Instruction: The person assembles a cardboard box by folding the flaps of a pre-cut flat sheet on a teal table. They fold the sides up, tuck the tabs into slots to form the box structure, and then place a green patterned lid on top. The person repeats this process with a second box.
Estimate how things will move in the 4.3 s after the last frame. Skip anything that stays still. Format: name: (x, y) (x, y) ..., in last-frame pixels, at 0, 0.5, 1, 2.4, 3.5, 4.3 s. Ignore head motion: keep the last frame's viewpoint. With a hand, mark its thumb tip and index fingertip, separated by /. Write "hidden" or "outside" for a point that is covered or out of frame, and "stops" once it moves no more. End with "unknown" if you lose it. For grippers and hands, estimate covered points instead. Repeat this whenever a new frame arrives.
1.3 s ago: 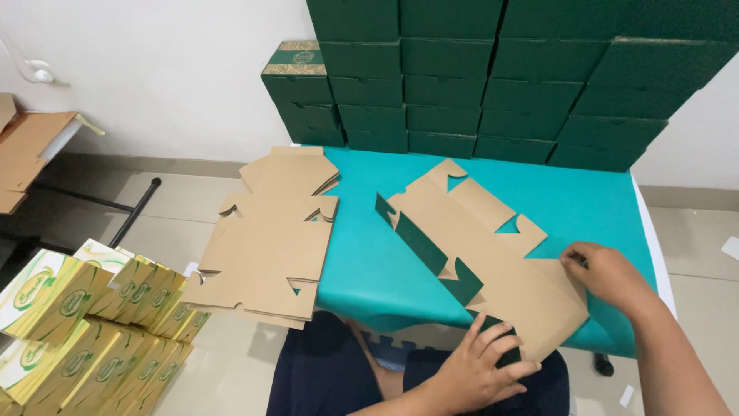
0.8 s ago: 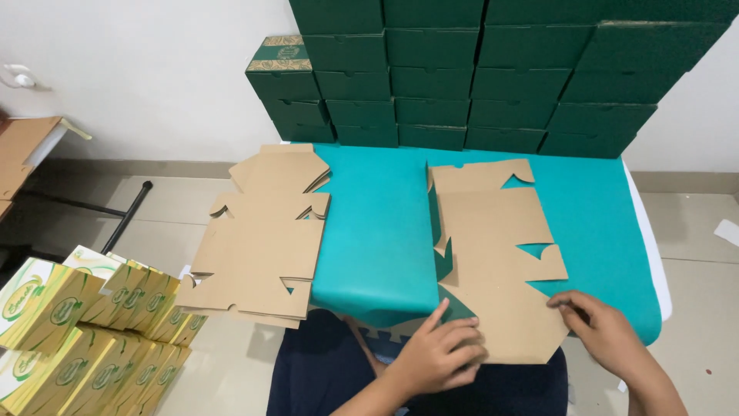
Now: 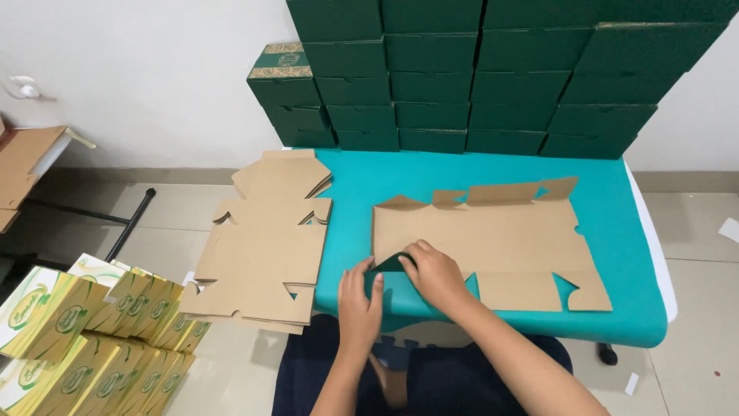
brown and green cardboard box blank: (485, 244) (479, 248) (481, 253) (484, 247) (482, 245) (461, 241)
left hand: (381, 276)/(376, 258) (394, 278)/(385, 258) (413, 286)/(404, 256) (441, 339)/(430, 265) (430, 314)/(400, 256) (468, 334)/(457, 294)
right hand: (401, 260)/(404, 256) (402, 273)/(397, 254) (453, 319)/(443, 288) (448, 266)/(443, 245) (543, 306)/(531, 277) (514, 314)/(506, 285)

